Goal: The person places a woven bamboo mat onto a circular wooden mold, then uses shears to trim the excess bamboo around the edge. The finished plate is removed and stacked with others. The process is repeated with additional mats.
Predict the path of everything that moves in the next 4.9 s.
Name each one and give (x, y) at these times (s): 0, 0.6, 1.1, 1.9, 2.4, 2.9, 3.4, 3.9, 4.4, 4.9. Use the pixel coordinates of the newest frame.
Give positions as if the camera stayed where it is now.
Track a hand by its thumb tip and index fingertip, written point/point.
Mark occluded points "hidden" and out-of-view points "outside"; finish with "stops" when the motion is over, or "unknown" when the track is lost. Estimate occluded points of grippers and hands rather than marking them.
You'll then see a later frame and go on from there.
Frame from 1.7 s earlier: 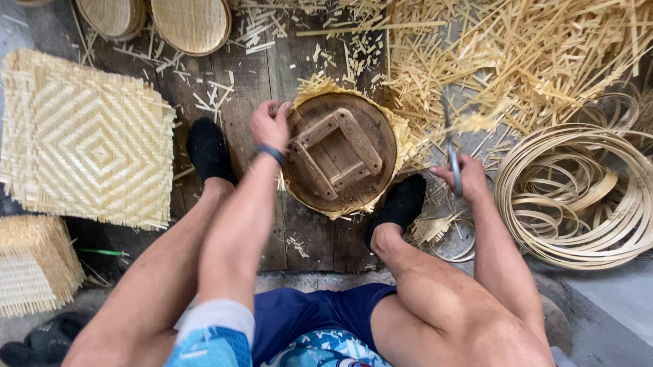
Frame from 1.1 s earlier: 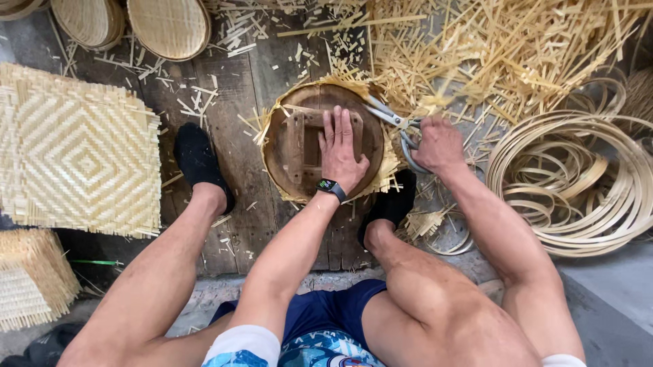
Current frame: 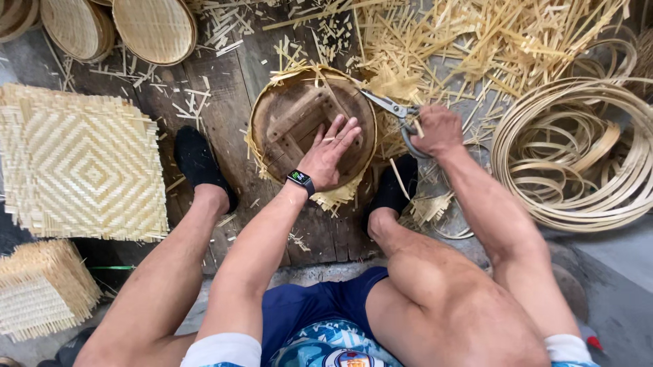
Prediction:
metal shears: (398, 112) (387, 105) (389, 107) (393, 112) (386, 111) (390, 112) (389, 111) (378, 107) (381, 110) (374, 104)
left hand: (328, 167)/(359, 129) (361, 146)/(318, 122) (356, 168)/(331, 126) (330, 190)/(337, 144) (343, 156)/(303, 117) (345, 169)/(324, 121) (335, 181)/(338, 131) (352, 146)/(308, 128) (349, 167)/(322, 125) (343, 177)/(329, 129)
right hand: (414, 128)/(425, 125) (397, 123)/(416, 107) (394, 119)/(413, 104) (413, 118)/(420, 114) (401, 120)/(418, 115) (394, 129)/(416, 119) (394, 118)/(409, 102) (400, 120)/(408, 102) (389, 119)/(407, 106) (379, 114)/(398, 101)

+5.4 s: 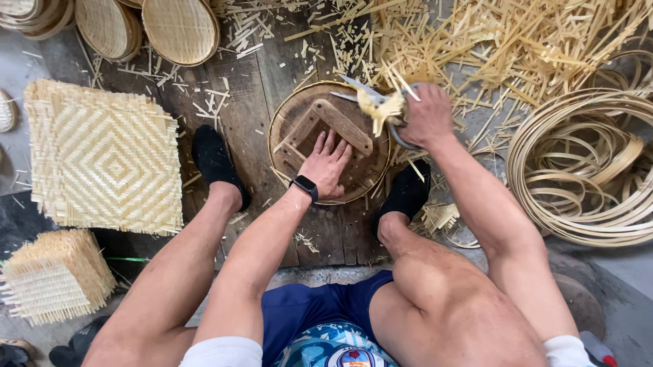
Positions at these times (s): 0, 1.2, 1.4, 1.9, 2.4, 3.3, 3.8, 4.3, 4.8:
metal shears: (386, 106) (383, 109) (416, 91) (450, 159) (464, 92) (462, 99) stops
left hand: (340, 189)/(349, 142) (312, 192)/(344, 168) (318, 194)/(347, 167) (332, 190)/(345, 167) (348, 110)/(348, 100) (316, 85)/(305, 90) (283, 107)/(277, 105) (283, 157)/(283, 158) (324, 193)/(319, 190)
right hand: (401, 119)/(415, 102) (394, 113)/(406, 108) (417, 94)/(427, 101) (457, 166)/(458, 160) (450, 128)/(468, 120) (383, 152)/(389, 148) (392, 140)/(394, 133) (392, 142)/(393, 143) (389, 152)/(394, 148)

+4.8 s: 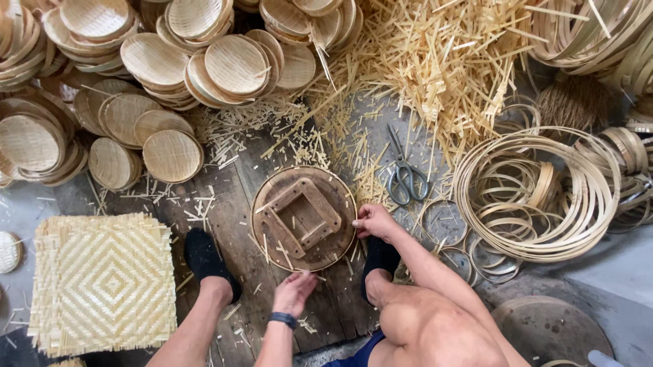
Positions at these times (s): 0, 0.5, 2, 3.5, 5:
round wooden mold: (304, 218) (304, 216) (334, 211) hidden hidden
square woven bamboo mat: (108, 284) (108, 284) (108, 284) (285, 204) (285, 194)
left hand: (305, 271)/(302, 270) (290, 261)/(283, 262) (198, 221)/(158, 208) (240, 232)/(233, 233) (249, 232)/(240, 227)
right hand: (354, 221)/(358, 217) (350, 219)/(356, 206) (370, 193)/(344, 190) (332, 200)/(336, 193) (450, 197)/(469, 180)

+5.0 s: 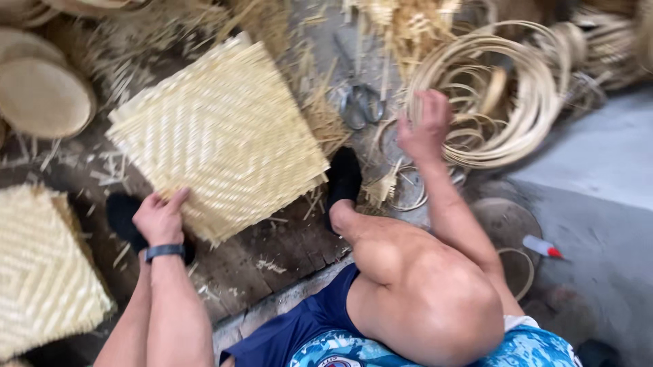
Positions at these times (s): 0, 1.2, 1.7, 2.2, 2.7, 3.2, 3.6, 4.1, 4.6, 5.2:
square woven bamboo mat: (218, 139) (144, 224) stops
thin bamboo hoop: hidden hidden (347, 26) (303, 231) (315, 245) (98, 134) (221, 172) (237, 153) (223, 122) (223, 126)
left hand: (185, 190)/(172, 187) (280, 158)/(263, 129) (333, 117)/(337, 85) (171, 194)/(228, 164) (133, 182)/(226, 197) (5, 255)/(58, 243) (81, 197)/(118, 212) (116, 180)/(145, 195) (160, 160)/(149, 153) (167, 167)/(154, 158)

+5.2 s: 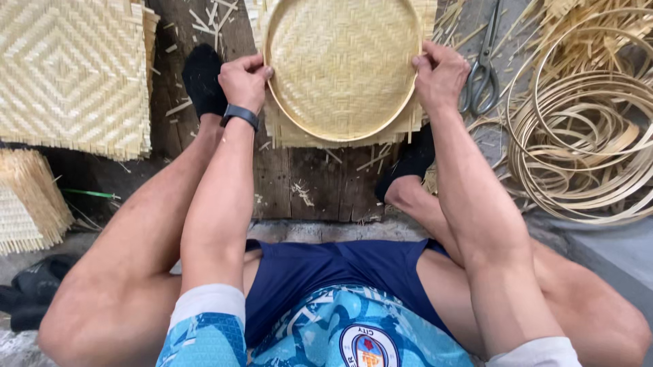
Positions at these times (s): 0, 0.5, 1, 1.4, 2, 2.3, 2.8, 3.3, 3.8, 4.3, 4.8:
square woven bamboo mat: (342, 59) (342, 59) (342, 59) (342, 59) (354, 65) (349, 66) (345, 76) (347, 82) (350, 65) (357, 54) (348, 55)
thin bamboo hoop: (343, 61) (345, 61) (350, 70) (346, 90) (358, 76) (347, 73) (345, 77) (347, 84) (350, 71) hidden hidden
left hand: (267, 69)/(262, 54) (275, 76)/(271, 63) (279, 78)/(274, 71) (278, 89)/(273, 81) outside outside outside (295, 2)/(293, 20) (282, 30)/(268, 26) (280, 54)/(266, 50) (243, 37)/(269, 36)
right hand: (418, 60)/(421, 46) (419, 48)/(421, 44) (426, 59)/(431, 53) (416, 72)/(422, 65) (327, 148)/(315, 114) (346, 20)/outside outside outside/(399, 22) (424, 7)/(431, 7) (462, 64)/(472, 52) (447, 14)/(414, 19)

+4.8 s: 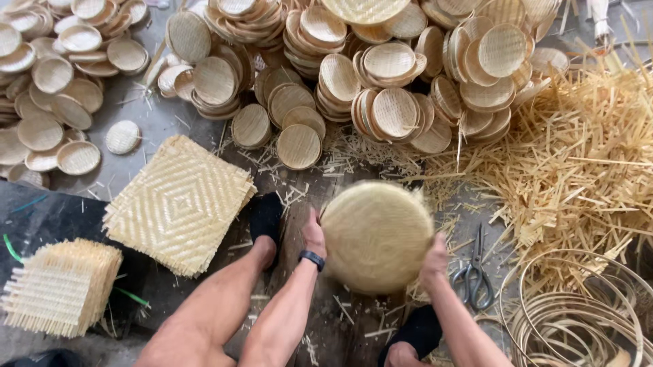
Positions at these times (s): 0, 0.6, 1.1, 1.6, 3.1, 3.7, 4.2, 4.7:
metal shears: (475, 271) (475, 271) (475, 271) (470, 268) (443, 283) (426, 266) stops
square woven bamboo mat: (375, 236) (373, 261) (366, 264) (361, 254) (366, 256) (367, 258) (368, 261) (366, 264)
left hand: (309, 207)/(324, 211) (336, 244)/(331, 236) (321, 240)/(318, 251) (310, 237)/(310, 242) (405, 263)/(369, 224) (400, 278)/(381, 232) (389, 288)/(387, 239) (383, 299)/(393, 250)
right hand: (446, 231)/(424, 228) (418, 267)/(422, 258) (417, 278)/(422, 273) (454, 290)/(475, 285) (443, 295)/(456, 294) (426, 280)/(444, 271) (432, 278)/(442, 268) (433, 276)/(444, 272)

